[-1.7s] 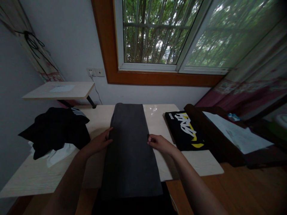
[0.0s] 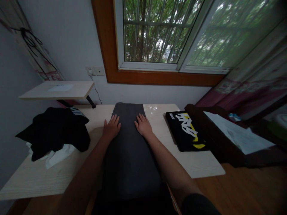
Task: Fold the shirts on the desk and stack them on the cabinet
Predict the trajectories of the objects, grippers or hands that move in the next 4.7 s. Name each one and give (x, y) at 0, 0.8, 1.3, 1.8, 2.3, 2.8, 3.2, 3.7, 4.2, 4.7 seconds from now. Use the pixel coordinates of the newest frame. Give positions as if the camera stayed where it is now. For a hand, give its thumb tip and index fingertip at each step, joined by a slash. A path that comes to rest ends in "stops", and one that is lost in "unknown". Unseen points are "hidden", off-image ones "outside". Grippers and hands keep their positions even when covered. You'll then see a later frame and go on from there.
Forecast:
left hand: (120, 124)/(119, 117) (113, 135)/(111, 127) (111, 149)/(112, 139) (111, 143)/(109, 132) (108, 161)/(114, 145) (113, 135)/(109, 126) (111, 141)/(110, 132) (123, 131)/(126, 125) (124, 124)/(125, 117) (122, 122)/(122, 116)
right hand: (136, 122)/(137, 116) (146, 133)/(146, 126) (151, 150)/(147, 142) (149, 143)/(147, 133) (154, 162)/(153, 158) (148, 137)/(146, 130) (150, 146)/(150, 145) (137, 130)/(135, 125) (130, 121)/(131, 115) (137, 118)/(139, 113)

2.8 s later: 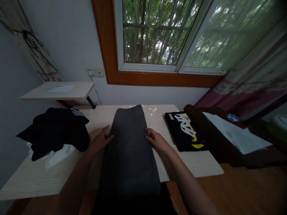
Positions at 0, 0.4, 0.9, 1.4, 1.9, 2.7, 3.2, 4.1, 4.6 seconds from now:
dark gray shirt: (129, 152) (129, 155) (129, 154) (129, 154) (129, 153) (129, 153) (128, 148) stops
left hand: (113, 136)/(109, 126) (111, 141)/(109, 132) (122, 132)/(125, 125) (124, 125)/(125, 118) (122, 123)/(121, 116) (116, 131)/(110, 119) (115, 119)/(110, 111) (112, 116)/(108, 112) (110, 131)/(107, 122)
right hand: (147, 137)/(146, 130) (150, 146)/(149, 145) (137, 130)/(134, 125) (130, 122)/(130, 115) (137, 118)/(138, 113) (143, 131)/(141, 125) (140, 119)/(138, 114) (140, 117)/(138, 112) (143, 130)/(140, 130)

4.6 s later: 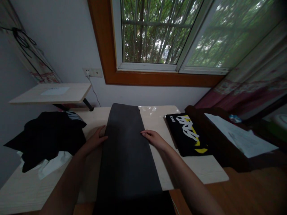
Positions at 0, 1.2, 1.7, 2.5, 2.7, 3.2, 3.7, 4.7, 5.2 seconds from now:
dark gray shirt: (127, 152) (127, 152) (127, 155) (127, 157) (128, 157) (128, 139) (127, 134) (129, 152) (129, 152)
left hand: (109, 136)/(105, 126) (111, 123)/(109, 118) (106, 140)/(111, 138) (105, 165)/(114, 162) (105, 169)/(114, 164) (102, 144)/(105, 138) (106, 150)/(102, 136) (108, 170)/(106, 146) (106, 156)/(112, 152)

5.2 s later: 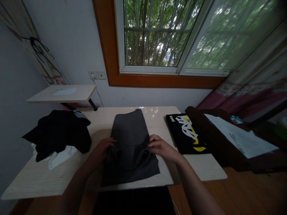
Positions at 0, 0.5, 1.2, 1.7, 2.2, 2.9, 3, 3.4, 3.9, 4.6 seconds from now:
left hand: (108, 151)/(114, 147) (112, 132)/(109, 127) (110, 133)/(107, 127) (110, 132)/(108, 127) (110, 132)/(108, 127) (109, 133)/(107, 128) (109, 132)/(107, 127) (111, 132)/(107, 127) (112, 135)/(109, 128) (112, 138)/(108, 127)
right hand: (149, 150)/(147, 150) (146, 130)/(147, 124) (148, 135)/(149, 127) (133, 135)/(132, 127) (140, 135)/(141, 126) (148, 133)/(147, 126) (148, 133)/(148, 126) (147, 135)/(147, 126) stops

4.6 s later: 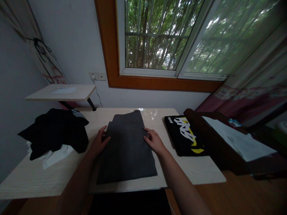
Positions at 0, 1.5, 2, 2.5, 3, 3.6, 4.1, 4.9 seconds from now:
dark gray shirt: (127, 148) (127, 147) (127, 148) (127, 163) (126, 162) (127, 163) (126, 161) (127, 151)
left hand: (109, 137)/(106, 126) (110, 136)/(105, 126) (111, 137)/(106, 125) (108, 153)/(108, 134) (107, 144)/(108, 131) (107, 148)/(109, 139) (102, 137)/(104, 135) (107, 119)/(107, 120)
right hand: (145, 137)/(144, 128) (145, 137)/(144, 129) (145, 138)/(143, 130) (147, 153)/(145, 141) (144, 141)/(143, 130) (144, 143)/(144, 142) (148, 129)/(147, 132) (143, 117)/(144, 113)

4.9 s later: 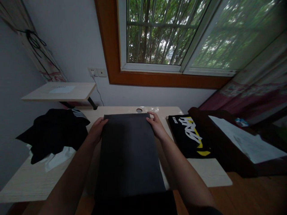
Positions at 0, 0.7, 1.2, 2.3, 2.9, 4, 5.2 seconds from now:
dark gray shirt: (130, 153) (129, 153) (129, 153) (127, 129) (128, 129) (128, 132) (127, 132)
left hand: (109, 120)/(109, 120) (111, 137)/(107, 130) (114, 144)/(108, 131) (109, 135)/(106, 127) (109, 151)/(108, 136) (107, 147)/(109, 137) (104, 138)/(105, 129)
right hand: (146, 119)/(148, 113) (149, 131)/(149, 124) (147, 136)/(149, 129) (150, 126)/(151, 123) (149, 146)/(148, 136) (154, 148)/(151, 142) (149, 138)/(148, 131)

